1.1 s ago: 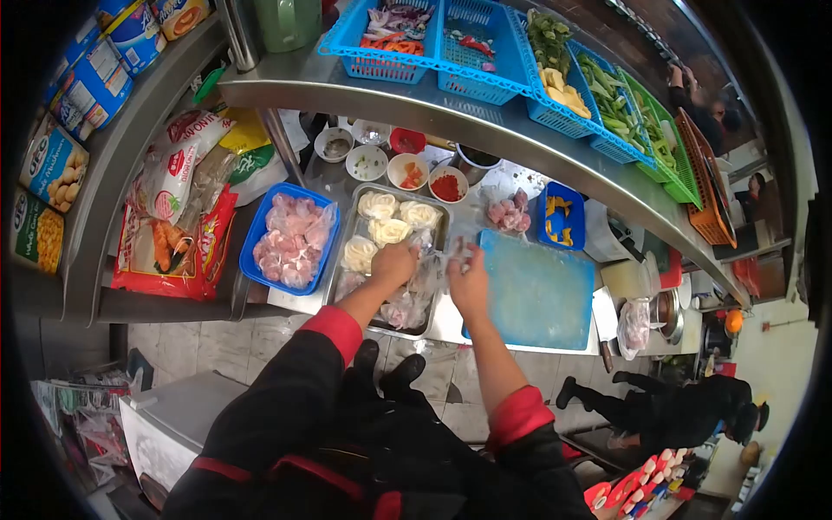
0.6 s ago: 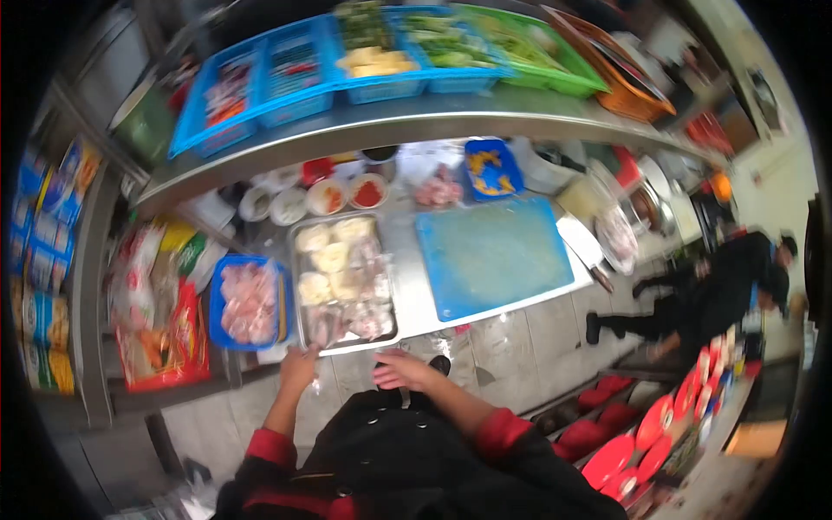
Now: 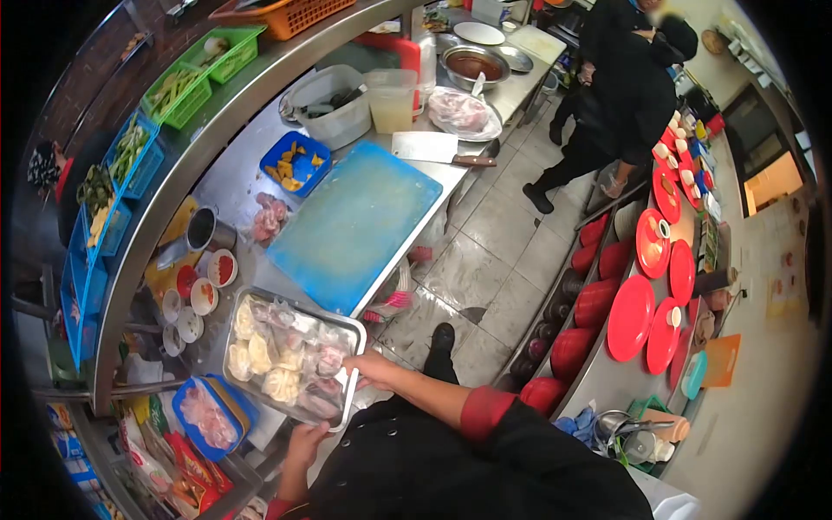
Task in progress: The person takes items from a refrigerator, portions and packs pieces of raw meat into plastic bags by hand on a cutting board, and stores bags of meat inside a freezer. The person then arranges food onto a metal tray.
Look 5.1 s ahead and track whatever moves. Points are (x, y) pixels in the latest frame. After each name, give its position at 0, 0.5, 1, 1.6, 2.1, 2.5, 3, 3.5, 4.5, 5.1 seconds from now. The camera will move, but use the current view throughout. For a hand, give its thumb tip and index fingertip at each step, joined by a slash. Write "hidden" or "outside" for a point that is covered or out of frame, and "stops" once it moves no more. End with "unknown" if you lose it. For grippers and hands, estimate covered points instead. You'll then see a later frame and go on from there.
metal tray of noodles and bagged meat: (293, 355) (426, 241) (522, 211) (548, 218) (541, 218) (541, 202) (540, 214) (533, 214) (524, 104) (370, 232)
small clear plastic bag of meat: (286, 318) (456, 180) (593, 165) (536, 249) (536, 249) (536, 249) (536, 249) (529, 252) (570, 94) (474, 147)
left hand: (323, 424)/(327, 422) (337, 319)/(340, 316) (595, 167)/(581, 158) (563, 208)/(535, 216) (541, 198)/(526, 205) (536, 183)/(523, 187) (537, 208)/(522, 215) (527, 209)/(516, 215) (468, 100)/(477, 124) (321, 286)/(338, 282)
right hand: (345, 365)/(341, 364) (492, 283)/(483, 277) (562, 253)/(555, 243) (578, 228)/(563, 232) (527, 258)/(525, 260) (546, 246)/(545, 252) (535, 254)/(541, 254) (527, 250)/(532, 256) (569, 83)/(561, 83) (473, 149)/(452, 142)

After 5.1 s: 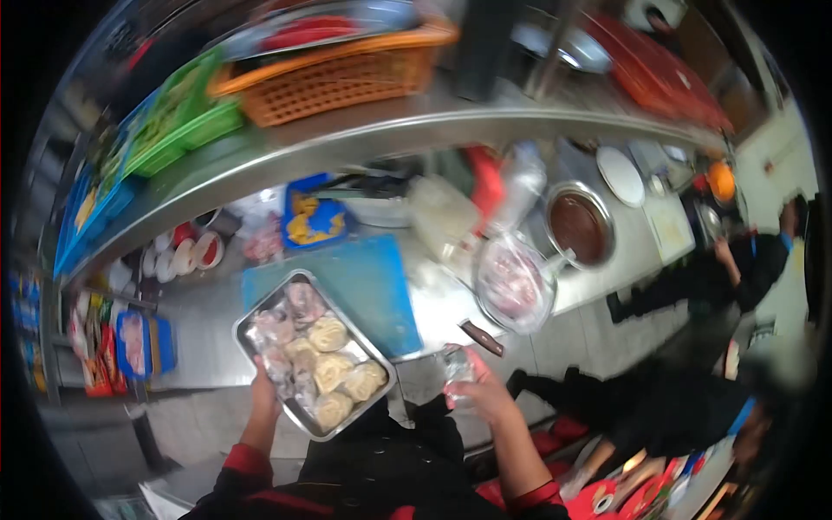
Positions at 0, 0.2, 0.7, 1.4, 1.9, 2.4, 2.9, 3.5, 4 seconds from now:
metal tray of noodles and bagged meat: (313, 355) (275, 353) (212, 356) hidden hidden hidden hidden hidden hidden
small clear plastic bag of meat: (456, 376) (354, 365) (206, 389) (184, 428) (131, 487) (125, 502) (131, 510) (136, 511) outside
left hand: (255, 354)/(277, 353) (256, 368)/(284, 373) (241, 411)/(259, 405) outside outside outside outside (150, 513)/(154, 519) outside
right hand: (448, 382)/(447, 345) (341, 353)/(336, 338) (189, 381)/(197, 388) (180, 436)/(183, 431) (132, 492)/(130, 489) (124, 509)/(130, 508) (132, 516)/(135, 515) outside/(144, 519) outside

